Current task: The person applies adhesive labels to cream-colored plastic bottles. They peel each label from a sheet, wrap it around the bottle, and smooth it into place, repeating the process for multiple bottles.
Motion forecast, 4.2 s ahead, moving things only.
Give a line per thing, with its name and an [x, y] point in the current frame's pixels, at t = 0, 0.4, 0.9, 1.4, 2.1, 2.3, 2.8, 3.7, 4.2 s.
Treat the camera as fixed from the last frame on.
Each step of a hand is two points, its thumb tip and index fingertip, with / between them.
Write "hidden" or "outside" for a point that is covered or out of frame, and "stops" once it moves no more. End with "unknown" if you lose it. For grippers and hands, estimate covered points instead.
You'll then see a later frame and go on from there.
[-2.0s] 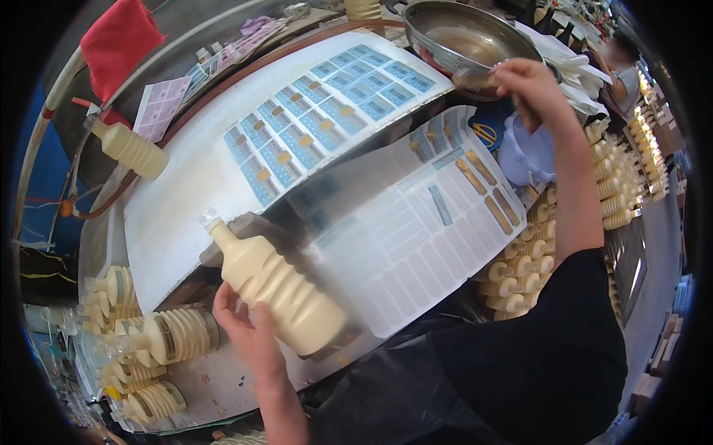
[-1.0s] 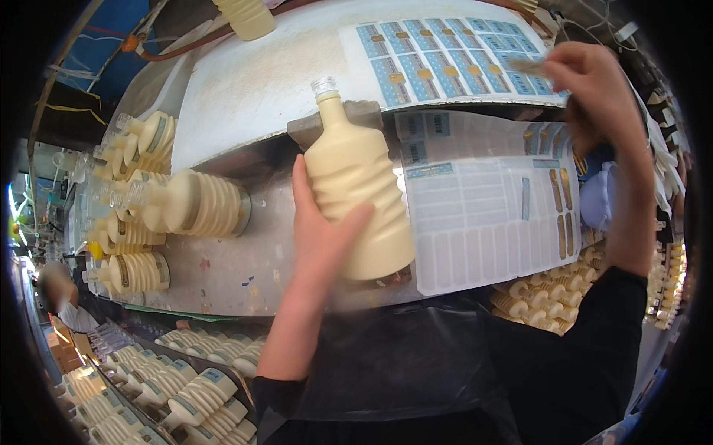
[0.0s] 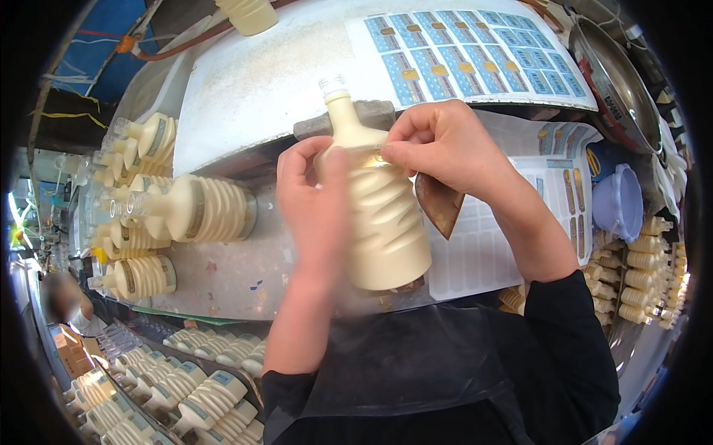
flat brown scraper: [439, 205] [439, 195] [421, 210] [416, 217] [426, 213] [426, 214] [429, 207] [427, 209] [434, 201]
left hand: [330, 151]/[327, 146] [332, 149]/[328, 140] [343, 151]/[332, 137] [345, 154]/[330, 137] [342, 160]/[321, 142] stops
right hand: [390, 151]/[394, 150] [382, 150]/[392, 149] [379, 149]/[383, 139] [367, 160]/[386, 138] [376, 154]/[385, 141] [376, 156]/[385, 142] [385, 141]/[382, 137] [382, 146]/[383, 139] [390, 134]/[385, 133]

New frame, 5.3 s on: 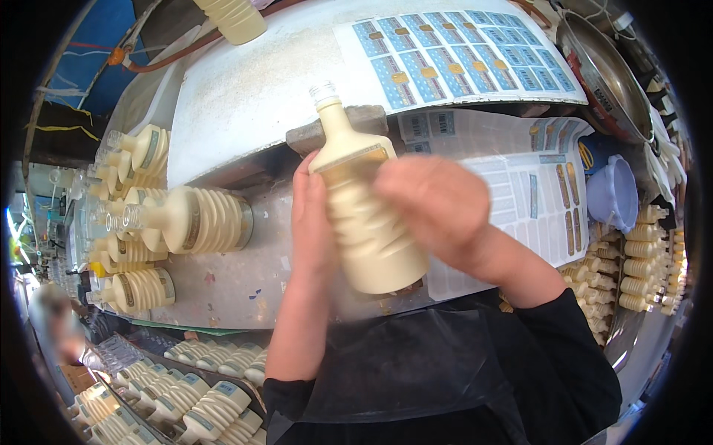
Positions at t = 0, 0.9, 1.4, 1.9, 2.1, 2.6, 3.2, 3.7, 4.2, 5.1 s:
gold strip label: [353, 166] [352, 166] [351, 167] [358, 166] [361, 165] [359, 163] [371, 161] [352, 169] stops
flat brown scraper: [373, 176] [422, 202] [423, 206] [423, 206] [423, 206] [357, 175] [326, 191] [332, 141] [307, 144] [410, 204]
left hand: [310, 173]/[326, 151] [318, 166]/[325, 150] [291, 171]/[315, 153] [322, 166]/[327, 155] [322, 166]/[327, 155] [311, 164]/[326, 153] [297, 171]/[327, 152] [315, 168]/[320, 151] [272, 179]/[306, 156] [328, 154]/[326, 153]
right hand: [400, 194]/[385, 177] [377, 143]/[372, 142] [378, 150]/[378, 144] [377, 149]/[378, 145] [381, 148]/[378, 143] [389, 194]/[374, 180] [352, 239]/[323, 217] [341, 154]/[331, 128] [334, 149]/[330, 127] [368, 139]/[368, 157]

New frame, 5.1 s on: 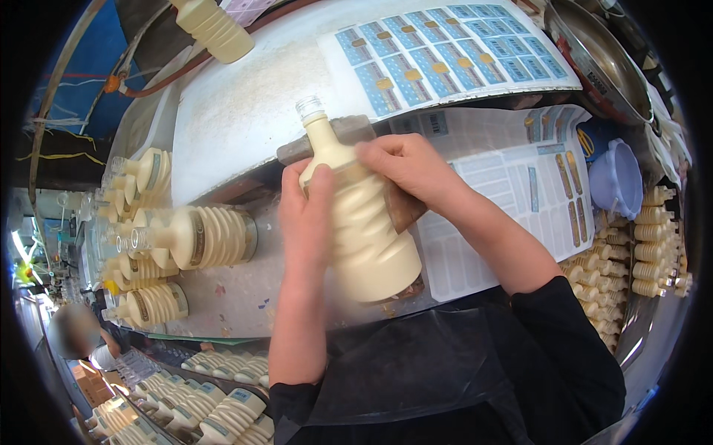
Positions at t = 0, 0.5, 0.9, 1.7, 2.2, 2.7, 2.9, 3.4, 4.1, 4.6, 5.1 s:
cream ribbed bottle: [360, 219] [361, 219] [359, 219] [359, 216] [356, 223] [359, 219] [359, 218] [360, 218] [371, 211] [377, 225] [404, 229]
gold strip label: [346, 175] [345, 175] [344, 174] [349, 172] [347, 174] [345, 176] [345, 174] [343, 173] [361, 164] [384, 197] [410, 209]
flat brown scraper: [405, 208] [410, 207] [387, 116] [332, 200] [289, 177] [370, 124] [373, 122] [352, 190] [311, 207] [469, 216] [464, 240]
left hand: [320, 167]/[320, 164] [309, 165]/[322, 162] [302, 177]/[323, 168] [300, 183]/[323, 168] [283, 190]/[315, 165] [304, 183]/[316, 170] [301, 183]/[316, 168] [341, 213]/[338, 186] [385, 218]/[353, 198] [400, 247]/[346, 195] [417, 258]/[355, 201]
right hand: [357, 148]/[361, 165] [354, 155]/[351, 165] [387, 108]/[381, 88] [358, 220]/[335, 208] [316, 185]/[310, 160] [376, 131]/[380, 92] [381, 129]/[386, 89] [380, 197]/[364, 189] [346, 241]/[319, 229] [441, 148]/[419, 165] [439, 172]/[420, 199]

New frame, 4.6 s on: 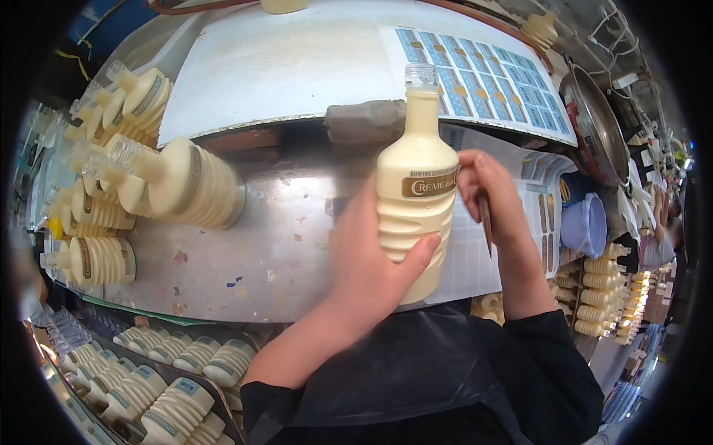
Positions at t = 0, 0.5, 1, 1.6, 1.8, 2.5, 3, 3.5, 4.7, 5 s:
cream ribbed bottle: [416, 209] [427, 219] [393, 211] [372, 209] [372, 201] [367, 204] [366, 205] [364, 205] [364, 199] [363, 197]
gold strip label: [430, 184] [448, 199] [397, 188] [346, 183] [359, 172] [360, 153] [358, 156] [356, 157] [354, 151] [353, 150]
flat brown scraper: [486, 220] [475, 243] [465, 266] [442, 277] [443, 267] [444, 142] [435, 144] [433, 155] [522, 179] [521, 213]
left hand: [432, 235]/[391, 172] [445, 248]/[402, 180] [397, 236]/[365, 178] [371, 227]/[361, 167] [376, 220]/[362, 168] [356, 136]/[343, 131] [355, 137]/[348, 133] [324, 142]/[348, 136] [373, 225]/[327, 170] [372, 240]/[324, 184]
right hand: [478, 156]/[448, 167] [470, 177]/[437, 198] [438, 213]/[426, 192] [416, 222]/[424, 207] [419, 207]/[420, 197] [455, 136]/[457, 112] [443, 138]/[444, 118] [439, 152]/[442, 131] [536, 140]/[532, 129] [525, 174]/[523, 161]

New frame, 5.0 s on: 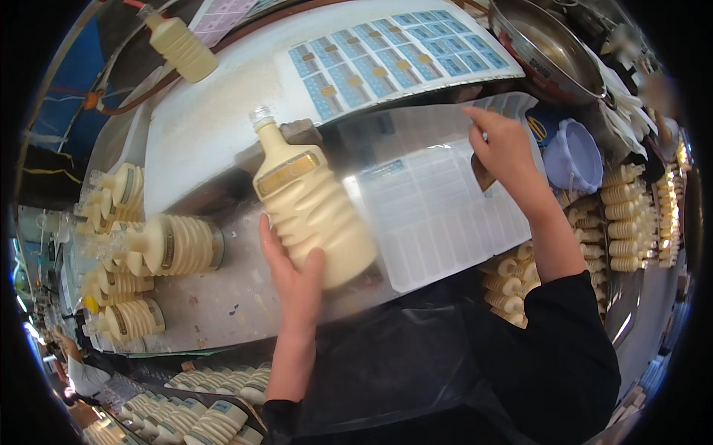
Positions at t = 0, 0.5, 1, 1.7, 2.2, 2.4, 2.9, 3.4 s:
flat brown scraper: [482, 172] [483, 194] [456, 225] [449, 268] [440, 308] [432, 317] [430, 306] [406, 287]
blue label with gold emblem: hidden hidden [452, 148] [448, 230] [422, 274] [406, 277] [359, 285] [336, 251]
left hand: [318, 249]/[268, 213] [319, 252]/[266, 218] [316, 250]/[264, 218] [353, 270]/[333, 254] [427, 273]/[423, 262] [401, 271]/[400, 261] [328, 299]/[330, 280] [308, 257]/[307, 263]
right hand: [471, 130]/[467, 117] [482, 156]/[480, 144] [461, 188]/[463, 172] [468, 273]/[460, 254] [425, 265]/[425, 263] [417, 273]/[412, 263] [381, 283]/[381, 280] [366, 245]/[371, 249]

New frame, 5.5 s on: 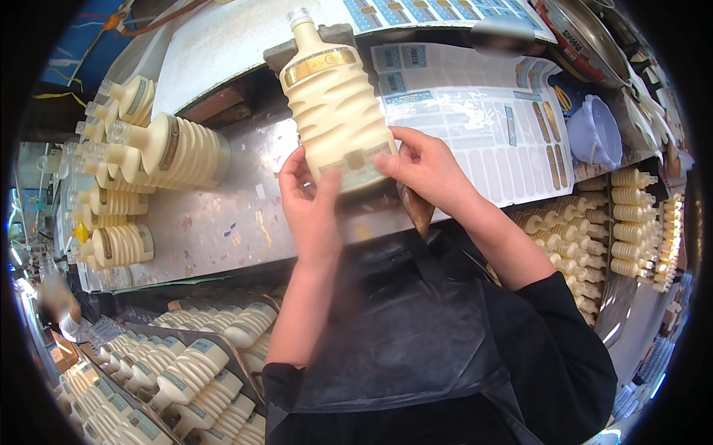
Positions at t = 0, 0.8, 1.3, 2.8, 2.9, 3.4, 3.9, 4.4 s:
flat brown scraper: [418, 208] [422, 207] [435, 195] [424, 207] [419, 207] [420, 207] [373, 132] [385, 165]
left hand: [331, 167]/[304, 148] [329, 175]/[304, 146] [357, 188]/[308, 149] [320, 177]/[303, 151] [320, 172]/[305, 151] [327, 171]/[306, 150] [321, 167]/[307, 145] [319, 162]/[303, 144]
right hand: [377, 157]/[377, 134] [383, 157]/[377, 133] [408, 133]/[400, 148] [385, 149]/[375, 133] [380, 155]/[374, 135] [383, 156]/[379, 135] [389, 155]/[379, 130] [399, 165]/[397, 140]

